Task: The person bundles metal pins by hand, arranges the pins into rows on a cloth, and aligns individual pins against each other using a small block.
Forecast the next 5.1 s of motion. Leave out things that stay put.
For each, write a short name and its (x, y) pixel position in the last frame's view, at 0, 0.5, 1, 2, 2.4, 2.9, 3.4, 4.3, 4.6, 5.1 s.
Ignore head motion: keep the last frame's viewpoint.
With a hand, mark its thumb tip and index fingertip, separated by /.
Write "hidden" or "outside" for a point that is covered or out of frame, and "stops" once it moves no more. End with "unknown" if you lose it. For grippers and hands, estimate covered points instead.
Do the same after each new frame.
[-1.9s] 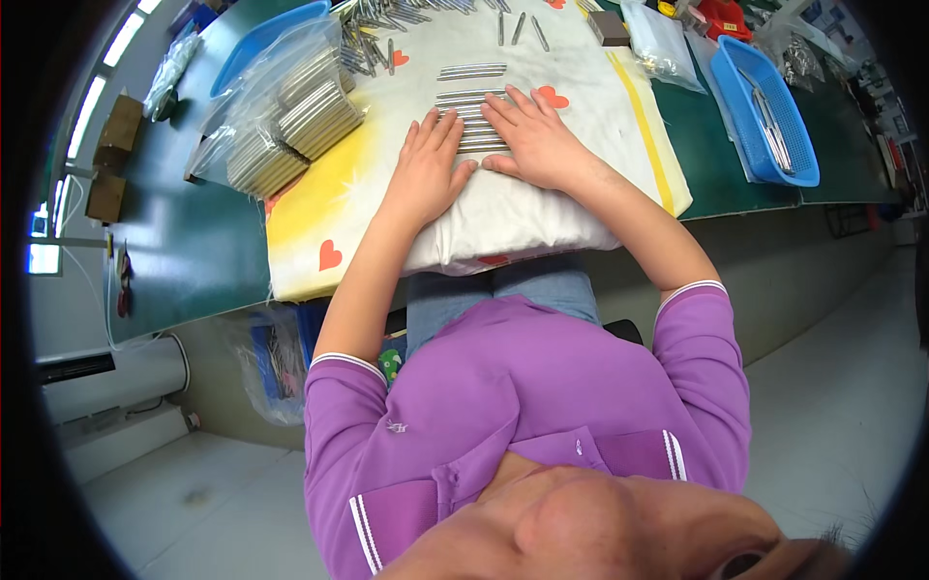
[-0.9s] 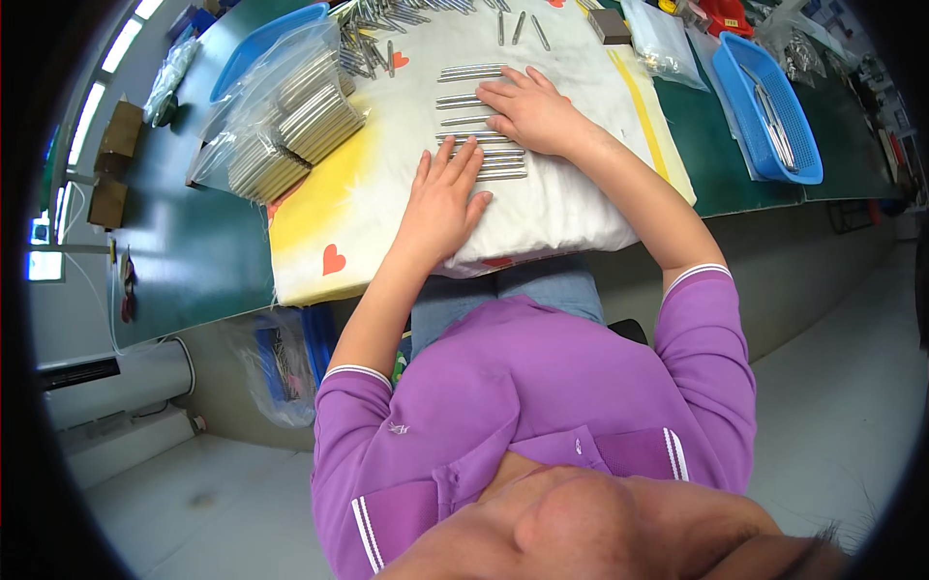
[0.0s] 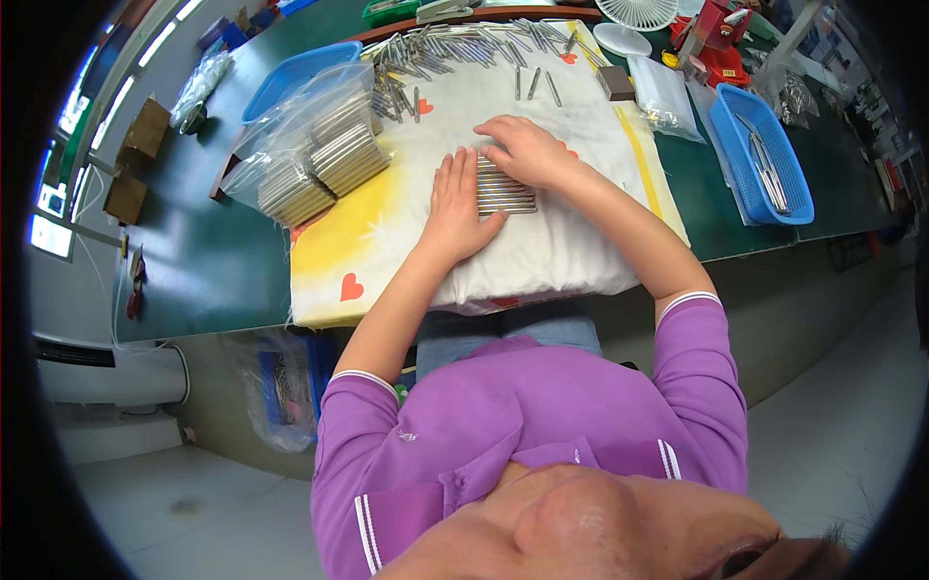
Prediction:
bundle of metal pins: (502, 186) (480, 203) (491, 207) (481, 220) (492, 219) (495, 188) (504, 190) (492, 165) (495, 181) (498, 158)
left hand: (497, 213)/(466, 149) (496, 225)/(462, 154) (488, 230)/(483, 158) (481, 230)/(478, 193) (481, 238)/(486, 196) (511, 182)/(519, 156) (516, 187)/(531, 164) (497, 167)/(496, 134) (516, 207)/(520, 157) (515, 175)/(511, 122)
right hand: (484, 157)/(479, 137) (484, 216)/(474, 170) (502, 228)/(489, 179) (499, 226)/(492, 206) (508, 236)/(503, 214) (466, 198)/(453, 181) (482, 199)/(465, 180) (485, 190)/(475, 174) (475, 206)/(468, 190) (475, 170)/(472, 157)

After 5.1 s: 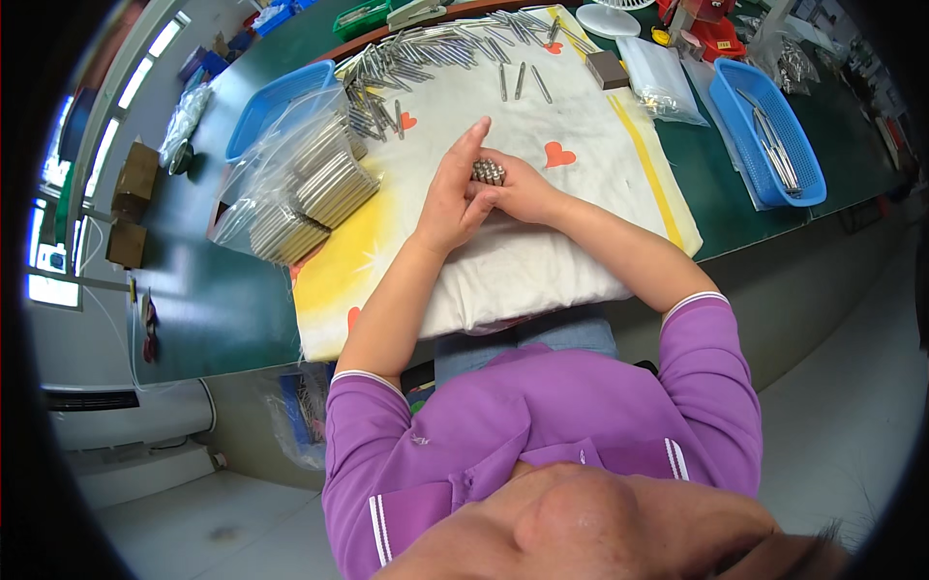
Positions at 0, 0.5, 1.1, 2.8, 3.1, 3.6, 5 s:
bundle of metal pins: (488, 173) (489, 173) (491, 215) (519, 151) (512, 153) (274, 100) hidden
left hand: (508, 191)/(497, 134) (507, 193)/(508, 177) (501, 186)/(505, 222) (365, 156)/(342, 124) (265, 194)/(263, 180) (269, 178)/(268, 174) (429, 160)/(410, 135)
right hand: (466, 188)/(461, 173) (459, 191)/(461, 174) (494, 197)/(462, 187) (482, 179)/(484, 170) (490, 164)/(491, 161) (257, 137)/(265, 132) (451, 128)/(451, 93)

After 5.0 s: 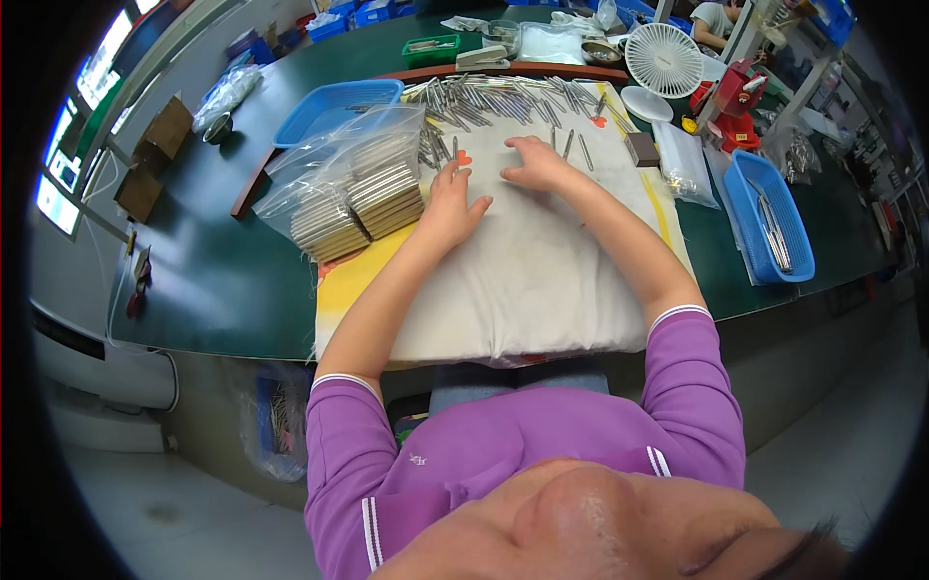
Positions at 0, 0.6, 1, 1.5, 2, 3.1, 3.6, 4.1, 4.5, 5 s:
bundle of metal pins: hidden hidden hidden hidden (504, 123) (499, 125) (535, 111) (516, 161) (519, 194) (521, 190)
left hand: (482, 197)/(469, 170) (494, 202)/(477, 169) (491, 200)/(476, 171) (503, 198)/(490, 175) (503, 200)/(490, 177) (501, 197)/(491, 176) (495, 191)/(487, 170) (549, 162)/(518, 126) (552, 204)/(538, 171) (544, 194)/(534, 180)
right hand: (503, 174)/(508, 142) (419, 105)/(446, 79) (443, 111)/(452, 87) (473, 130)/(465, 110) (473, 125)/(506, 108) (494, 120)/(498, 116) (519, 111)/(522, 114) (501, 191)/(504, 163) (507, 212)/(506, 189) (581, 176)/(559, 153)

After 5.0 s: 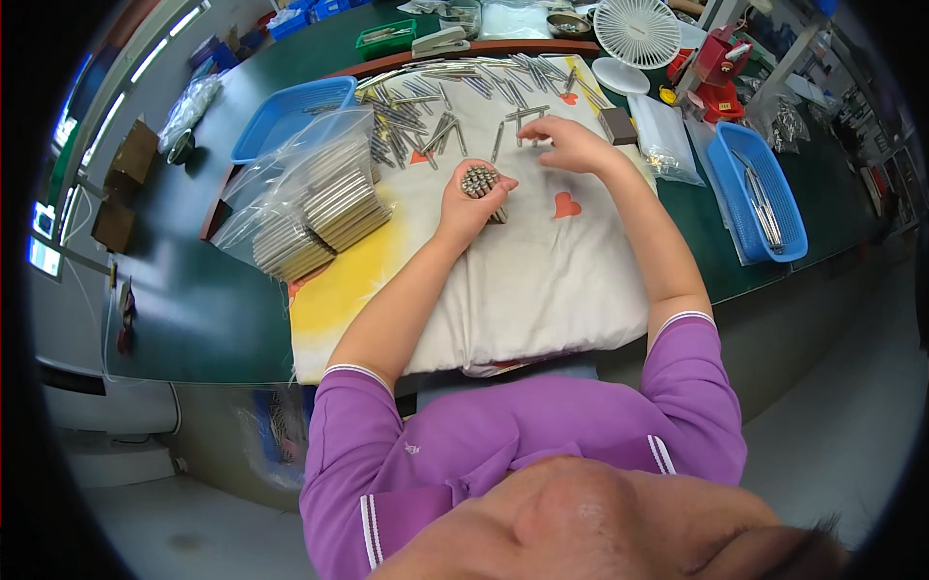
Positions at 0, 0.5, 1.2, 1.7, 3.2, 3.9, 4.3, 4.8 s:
bundle of metal pins: (480, 184) (494, 185) (501, 190) (504, 183) (483, 191) (493, 183) (500, 187) (490, 199)
left hand: (506, 186)/(493, 171) (520, 197)/(510, 178) (526, 196)/(516, 173) (525, 196)/(515, 180) (496, 187)/(490, 157) (493, 193)/(471, 149) (514, 204)/(478, 147) (503, 184)/(494, 158)
right hand: (546, 160)/(520, 137) (441, 137)/(433, 134) (409, 165)/(426, 159) (451, 137)/(457, 121) (478, 220)/(477, 177) (477, 216)/(483, 174) (484, 217)/(485, 178) (494, 215)/(486, 190)

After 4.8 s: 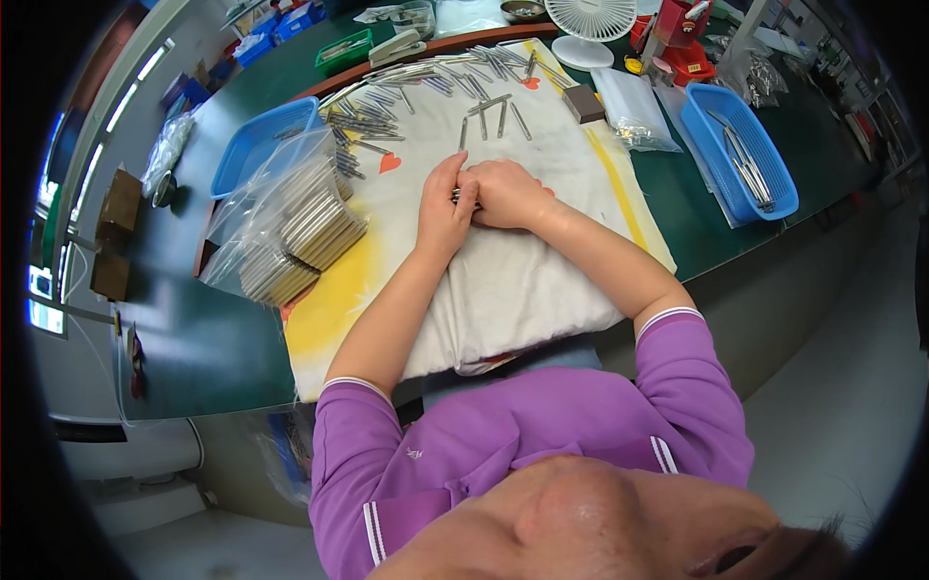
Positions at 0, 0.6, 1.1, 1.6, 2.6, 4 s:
bundle of metal pins: (463, 197) (473, 196) (477, 212) (480, 214) (492, 218) (491, 221)
left hand: (472, 180)/(461, 156) (461, 181)/(446, 159) (469, 220)/(459, 189) (445, 176)/(431, 152) (456, 174)/(440, 153) (445, 177)/(433, 153)
right hand: (470, 212)/(458, 189) (461, 248)/(453, 187) (486, 256)/(474, 204) (455, 188)/(448, 153) (465, 170)/(461, 156) (456, 129)/(452, 126)

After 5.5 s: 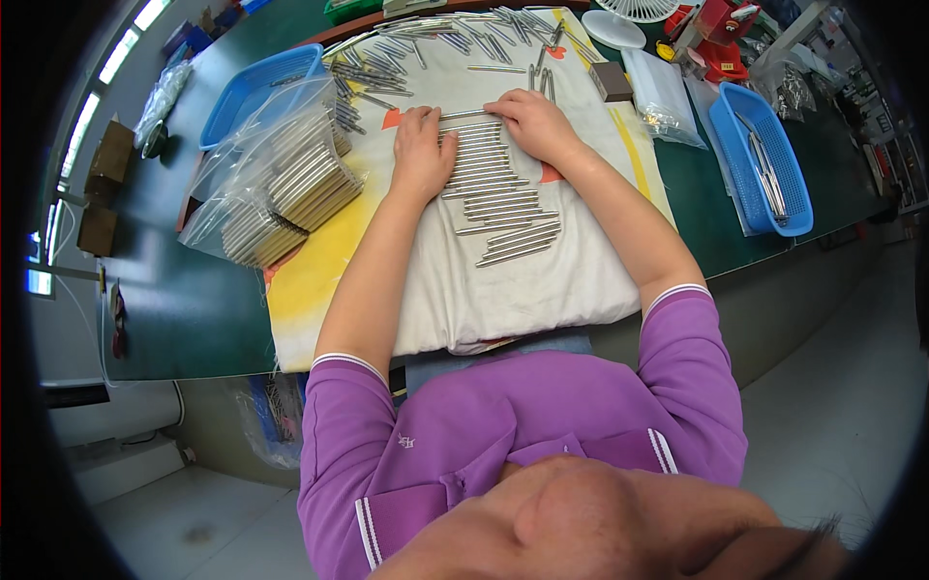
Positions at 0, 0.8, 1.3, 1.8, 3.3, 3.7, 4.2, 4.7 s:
left hand: (447, 132)/(440, 110) (449, 136)/(440, 112) (445, 151)/(440, 130) (449, 150)/(442, 128) (452, 154)/(444, 125) (442, 148)/(442, 129) stops

